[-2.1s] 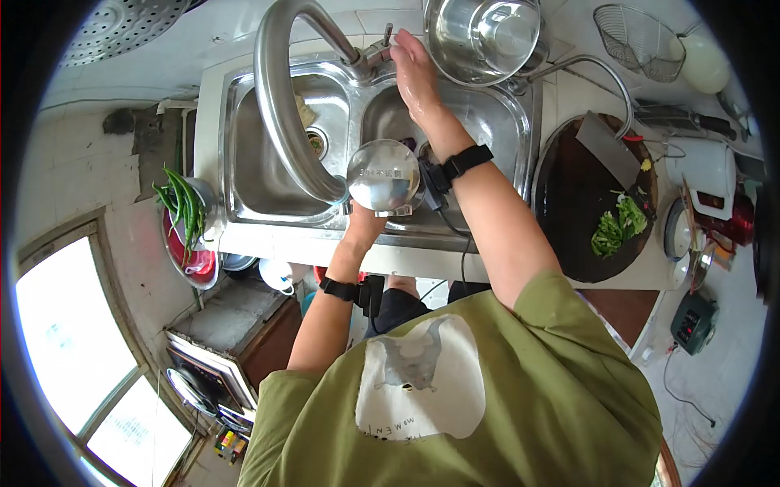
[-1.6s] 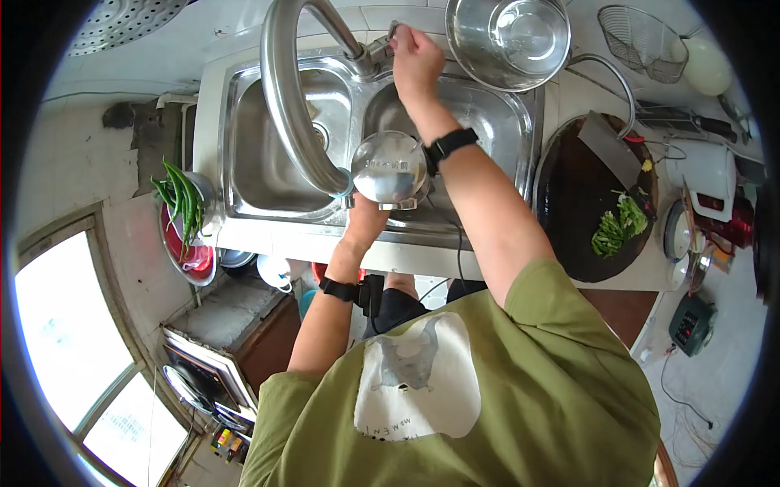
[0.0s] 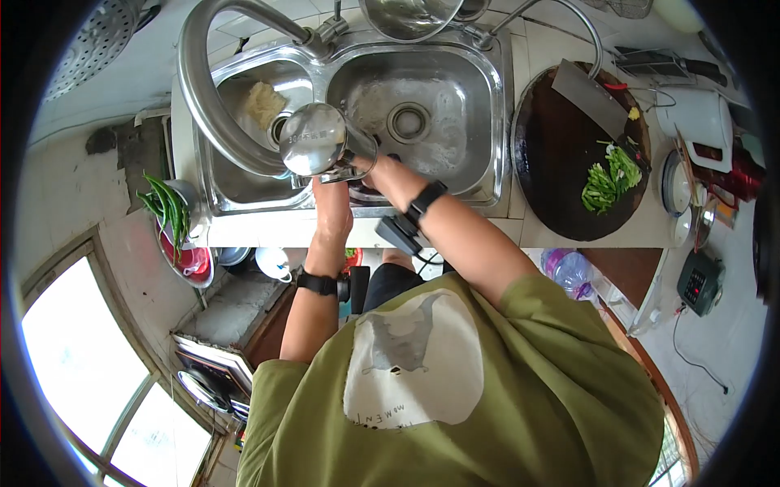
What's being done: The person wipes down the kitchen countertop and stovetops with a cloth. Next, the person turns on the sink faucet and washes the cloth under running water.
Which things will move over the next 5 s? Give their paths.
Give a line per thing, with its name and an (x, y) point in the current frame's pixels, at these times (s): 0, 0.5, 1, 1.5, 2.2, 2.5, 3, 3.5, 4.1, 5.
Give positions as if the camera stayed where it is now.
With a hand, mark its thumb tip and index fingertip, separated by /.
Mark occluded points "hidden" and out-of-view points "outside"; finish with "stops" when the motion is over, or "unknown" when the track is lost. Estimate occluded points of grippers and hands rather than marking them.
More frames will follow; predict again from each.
purple cloth: (366, 191) (373, 183) (385, 132) (375, 144) (362, 128) (375, 138) (362, 140) (349, 141) (361, 162) (363, 142)
curved steel faucet spout with filter: (201, 91) (201, 91) (201, 91) (201, 91) (201, 91) (200, 90) (241, 115) (246, 60) stops
left hand: (337, 154)/(336, 144) (328, 149)/(328, 137) (327, 144)/(338, 137) (308, 156)/(331, 143) (395, 163)/(389, 123) (325, 178)/(318, 158) (302, 158)/(316, 83) (332, 138)/(363, 134) (338, 151)/(356, 138) (365, 130)/(377, 131)
right hand: (325, 127)/(316, 131) (338, 104)/(324, 125) (354, 173)/(361, 160) (329, 155)/(332, 131) (360, 142)/(347, 145) (374, 118)/(356, 128) (382, 109)/(351, 119) (340, 158)/(348, 146) (339, 138)/(359, 137) (348, 155)/(364, 156)

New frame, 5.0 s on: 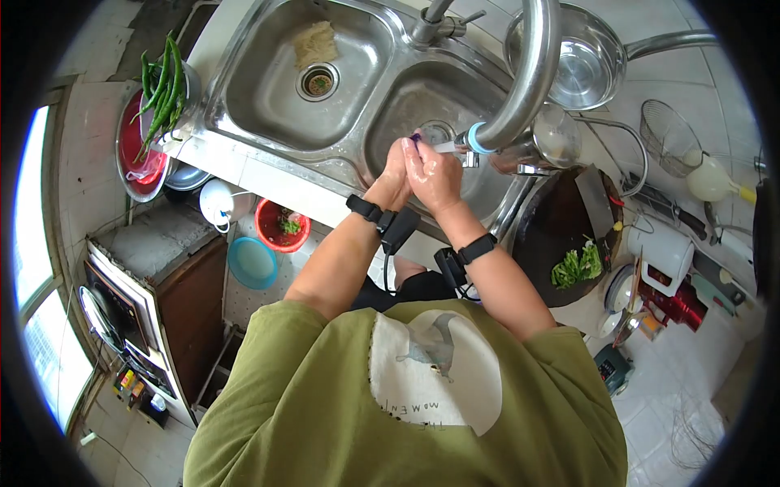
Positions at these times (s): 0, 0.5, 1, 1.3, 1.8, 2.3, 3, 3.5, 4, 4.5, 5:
purple cloth: (416, 140) (462, 139) (440, 68) (440, 60) (453, 63) (515, 168) (460, 232) (417, 145) (473, 138) (424, 164) (417, 144)
left hand: (416, 130)/(428, 137) (462, 138)/(446, 130) (396, 151)/(394, 124) (393, 170)/(402, 157) (398, 173)/(401, 165) (395, 174)/(401, 168) (391, 177)/(397, 169) (397, 150)/(399, 136) (469, 132)/(467, 128) (429, 152)/(431, 155) (397, 141)/(400, 134)
right hand: (405, 145)/(415, 154) (471, 130)/(476, 129) (460, 73)/(460, 55) (433, 64)/(449, 47) (468, 91)/(464, 67) (532, 161)/(531, 155) (471, 259)/(477, 249) (418, 140)/(421, 136) (476, 127)/(480, 120) (466, 53)/(475, 37) (460, 135)/(463, 134)

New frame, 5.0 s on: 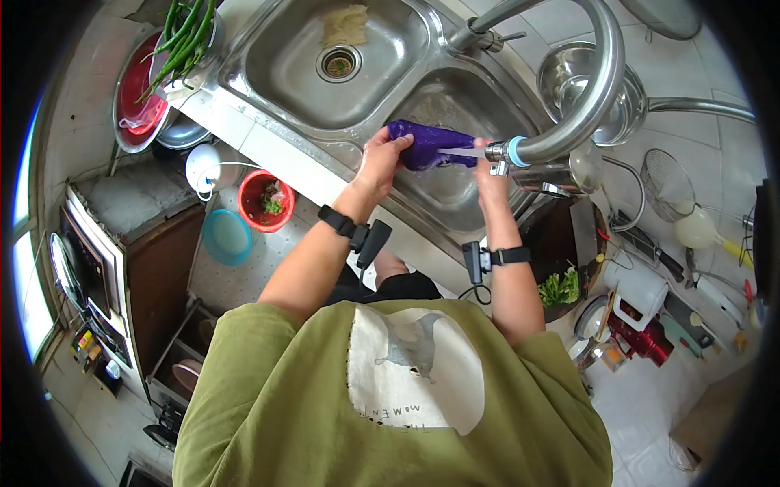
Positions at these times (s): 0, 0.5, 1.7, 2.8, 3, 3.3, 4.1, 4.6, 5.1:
purple cloth: (431, 145) (431, 151) (429, 150) (408, 164) (450, 149) (429, 140) (429, 133) (430, 128) (437, 123)
left hand: (415, 138)/(419, 131) (422, 117)/(450, 134) (420, 129)/(431, 130) (461, 164)/(466, 159) (449, 128)/(459, 118) (424, 121)/(436, 134) (432, 140)/(444, 149) (424, 123)/(445, 134) (429, 119)/(450, 127)
right hand: (474, 145)/(475, 144) (443, 164)/(436, 161) (434, 108)/(437, 125) (494, 90)/(502, 75) (462, 134)/(450, 132) (422, 130)/(425, 139) (432, 133)/(433, 142) (424, 132)/(432, 133) (437, 113)/(435, 116)

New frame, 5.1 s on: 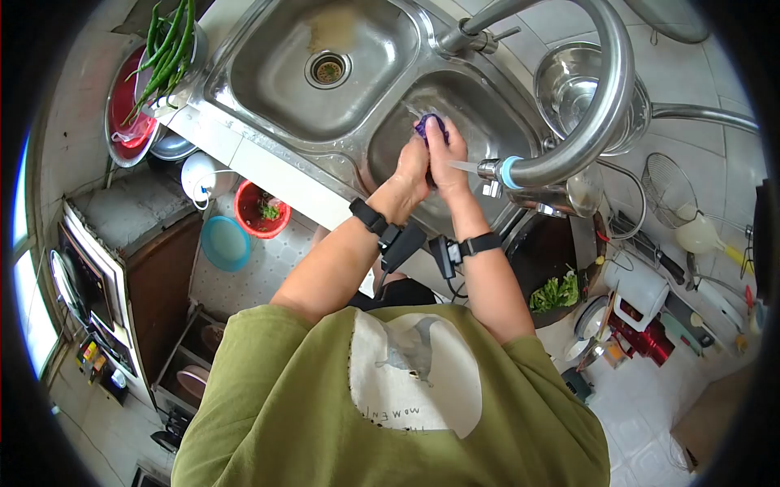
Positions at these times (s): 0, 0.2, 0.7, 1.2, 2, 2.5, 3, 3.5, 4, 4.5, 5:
purple cloth: (429, 131) (428, 138) (465, 147) (437, 128) (458, 145) (444, 163) (466, 186) (448, 158) (425, 158) (432, 169) (430, 174)
left hand: (422, 127)/(443, 134) (411, 126)/(440, 143) (456, 139)/(452, 149) (454, 148)/(460, 153) (449, 149)/(472, 125) (406, 177)/(414, 157) (433, 139)/(448, 148) (413, 111)/(432, 109) (408, 129)/(424, 120) (426, 136)/(442, 141) (432, 138)/(450, 143)
right hand: (429, 122)/(427, 124) (436, 113)/(414, 123) (471, 120)/(456, 126) (414, 162)/(406, 157) (472, 156)/(474, 145) (482, 147)/(447, 134) (516, 173)/(487, 158) (504, 166)/(480, 159) (440, 131)/(428, 132) (441, 127)/(445, 146) (435, 127)/(438, 129)

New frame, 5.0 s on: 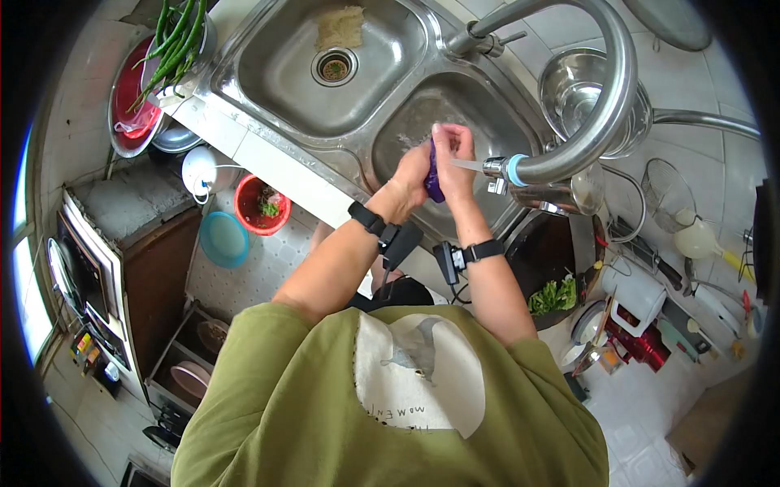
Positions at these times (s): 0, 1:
left hand: (436, 138)/(454, 143) (420, 150)/(433, 162)
right hand: (440, 127)/(442, 129) (456, 118)/(447, 132)

